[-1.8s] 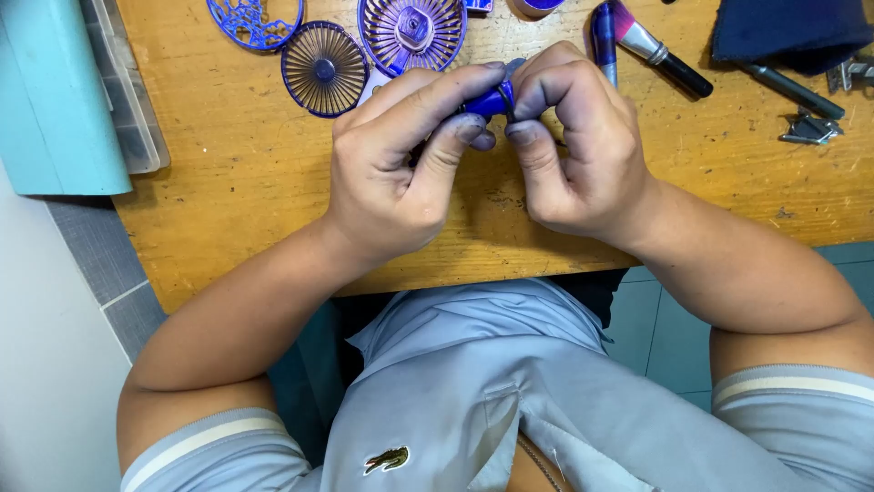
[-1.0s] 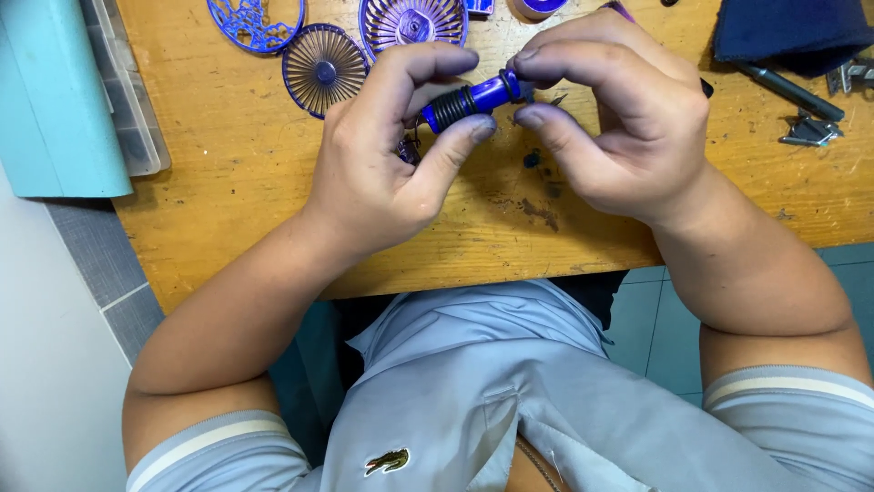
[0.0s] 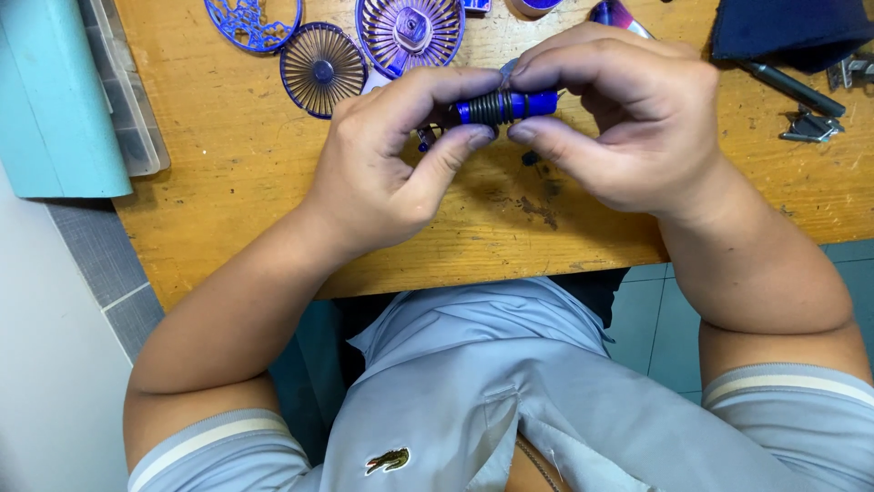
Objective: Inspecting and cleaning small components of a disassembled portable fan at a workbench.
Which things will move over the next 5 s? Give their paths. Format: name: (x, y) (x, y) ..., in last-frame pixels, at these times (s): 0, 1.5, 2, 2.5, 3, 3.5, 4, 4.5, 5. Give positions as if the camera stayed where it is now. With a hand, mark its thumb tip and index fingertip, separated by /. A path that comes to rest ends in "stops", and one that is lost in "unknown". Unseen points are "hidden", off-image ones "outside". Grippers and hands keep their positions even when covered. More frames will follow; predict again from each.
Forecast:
blue tube with black ribbing: (503, 107) (484, 71) (499, 78) (496, 89) (470, 82) (476, 106) (477, 109) (479, 110) (489, 111)
black rubber O-ring: hidden hidden outside outside (555, 48) (510, 107) stops
left hand: (477, 128)/(487, 78) (455, 97)/(487, 36) (472, 111)/(465, 59) (477, 121)/(490, 84) (459, 95)/(471, 72) (483, 126)/(486, 87) (498, 140)/(484, 96) (493, 137)/(501, 90) (494, 140)/(505, 79)
right hand: (512, 117)/(529, 73) outside (547, 75)/(546, 39) unknown

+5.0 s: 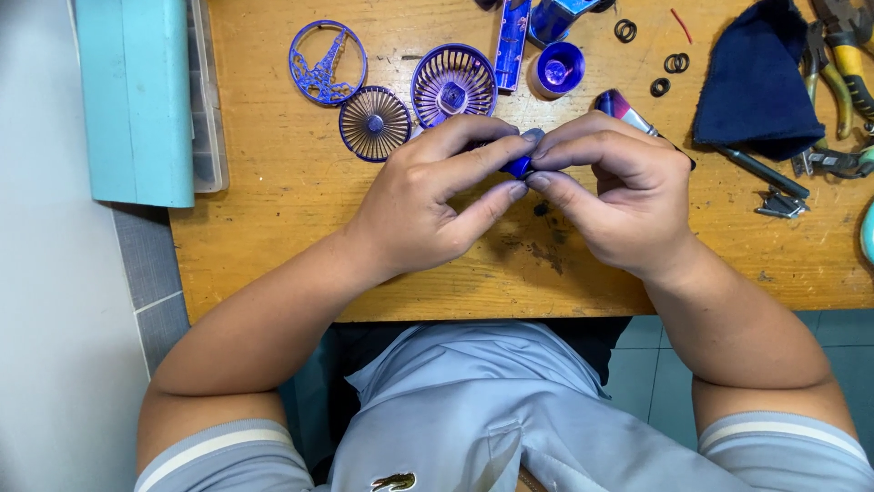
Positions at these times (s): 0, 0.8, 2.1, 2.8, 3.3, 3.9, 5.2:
blue tube with black ribbing: (515, 165) (510, 171) (517, 184) (514, 180) (511, 174) (508, 152) (518, 162)
black rubber O-ring: (530, 167) (525, 169) (530, 177) (530, 174) (526, 179) (544, 152) (529, 160)
left hand: (517, 188)/(529, 142) (509, 186)/(521, 150) (511, 192)/(527, 169) (514, 193)/(529, 165) (509, 196)/(521, 152) (500, 167)/(511, 125) (514, 179)/(513, 127)
right hand: (530, 176)/(537, 165) (535, 166)/(538, 166) (539, 164)/(544, 169) (543, 159)/(549, 163) (546, 162)/(538, 164) (539, 161)/(543, 129) (535, 162)/(537, 146)

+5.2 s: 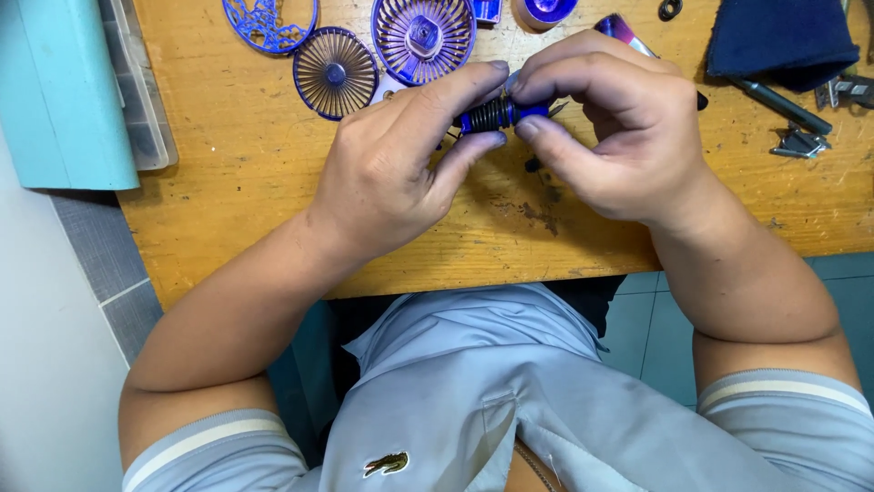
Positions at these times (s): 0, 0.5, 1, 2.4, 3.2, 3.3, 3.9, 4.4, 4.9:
blue tube with black ribbing: (500, 115) (493, 98) (484, 89) (480, 114) (480, 122) (480, 125) (489, 125) (492, 128) (487, 132)
black rubber O-ring: hidden hidden outside (509, 109) (505, 121) (504, 124) (512, 126) (513, 129) (507, 132)
left hand: (496, 136)/(491, 72) (478, 131)/(475, 47) (475, 106)/(489, 60) (498, 130)/(510, 86) (498, 140)/(498, 107) (501, 144)/(496, 110) (502, 146)/(508, 99) (499, 146)/(512, 102) (491, 147)/(503, 109)

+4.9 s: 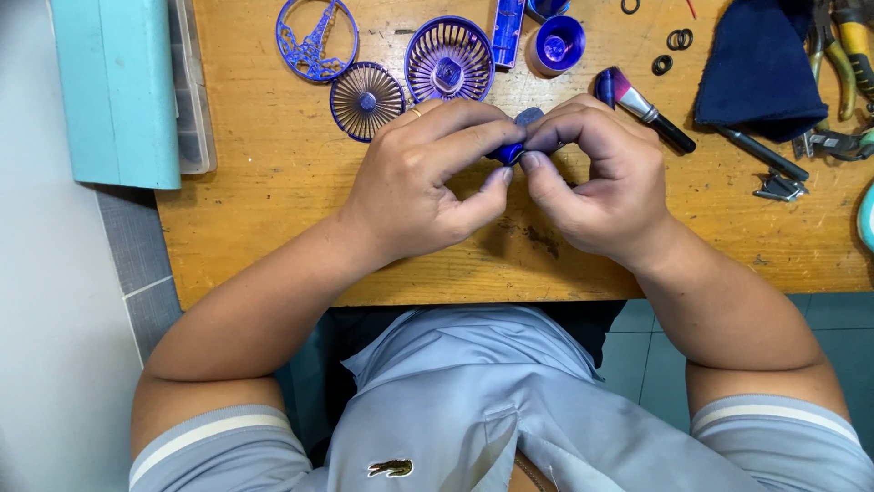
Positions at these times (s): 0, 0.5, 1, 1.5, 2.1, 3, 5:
blue tube with black ribbing: (504, 153) (505, 158) (506, 165) (506, 168) (505, 168) (505, 135) (498, 122)
black rubber O-ring: (520, 154) (522, 154) (522, 157) (521, 158) (521, 159) (525, 134) hidden
black rubber O-ring: (630, 4) (630, 4) hidden hidden hidden hidden (565, 88)
left hand: (507, 166)/(519, 134) (506, 172)/(520, 141) (508, 177)/(520, 146) (506, 180)/(520, 148) (505, 179)/(517, 148) (497, 156)/(512, 104) (500, 137)/(504, 103)
right hand: (527, 150)/(535, 150) (533, 145)/(538, 145) (531, 149)/(537, 147) (531, 148)/(537, 146) (533, 146)/(538, 142) (530, 143)/(532, 113) (552, 109)/(563, 99)

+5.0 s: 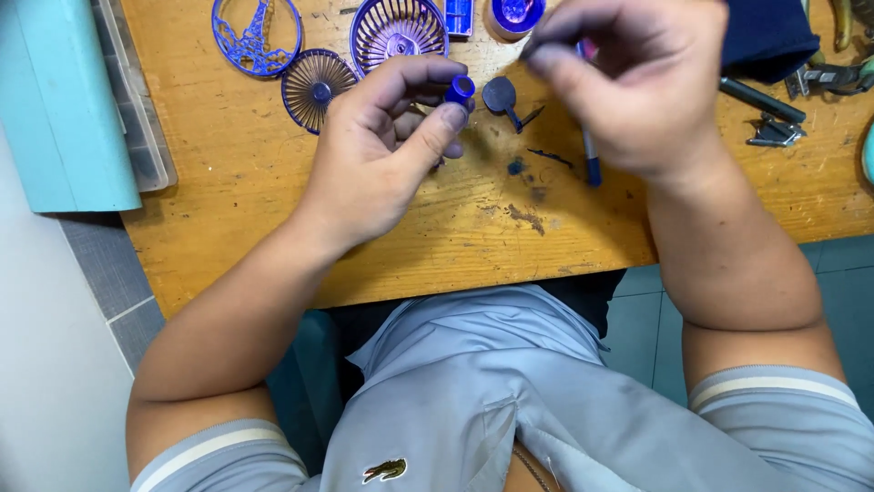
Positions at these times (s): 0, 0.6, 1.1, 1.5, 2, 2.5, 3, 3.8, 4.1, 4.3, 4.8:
blue tube with black ribbing: (456, 98) (453, 123) (451, 122) (459, 133) (462, 145) (463, 148) (464, 147) (463, 127) (467, 109) (472, 118) (474, 124)
black rubber O-ring: (527, 52) (480, 119) (479, 125) (484, 128) (484, 136) (483, 137) (483, 144) (488, 128) (498, 104) (489, 115) (490, 120)
left hand: (460, 114)/(461, 77) (476, 138)/(473, 99) (462, 139)/(468, 110) (467, 149)/(477, 113) (468, 159)/(477, 128) (468, 162)/(474, 129) (471, 163)/(475, 133) (473, 142)/(469, 105) (460, 128)/(463, 83) (466, 135)/(468, 94) (473, 143)/(468, 96)
right hand: (513, 78)/(523, 65) (483, 124)/(489, 109) (487, 124)/(490, 114) (498, 118)/(496, 112) (493, 126)/(495, 122) (489, 126)/(494, 123) (492, 126)/(495, 123) (488, 137)/(496, 105) (497, 115)/(501, 80) (488, 124)/(491, 89) (496, 123)/(493, 100)

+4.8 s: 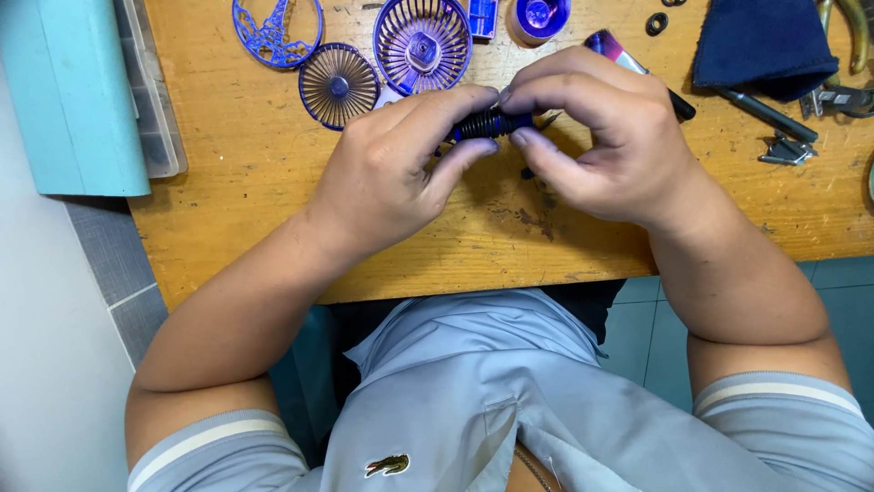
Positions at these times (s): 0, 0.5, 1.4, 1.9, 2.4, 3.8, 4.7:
blue tube with black ribbing: (492, 124) (483, 103) (460, 105) (473, 99) (474, 123) (471, 134) (486, 155)
black rubber O-ring: outside outside outside (524, 98) (508, 116) (511, 125) (508, 141)
left hand: (489, 143)/(488, 96) (474, 131)/(491, 62) (450, 98)/(470, 75) (475, 118)/(482, 81) (494, 145)/(496, 96) (493, 149)/(495, 114) (493, 169)/(500, 138)
right hand: (513, 125)/(512, 102) outside outside (537, 97)/(541, 79) (513, 126)/(519, 108) (522, 126)/(522, 117) (515, 129)/(518, 128)

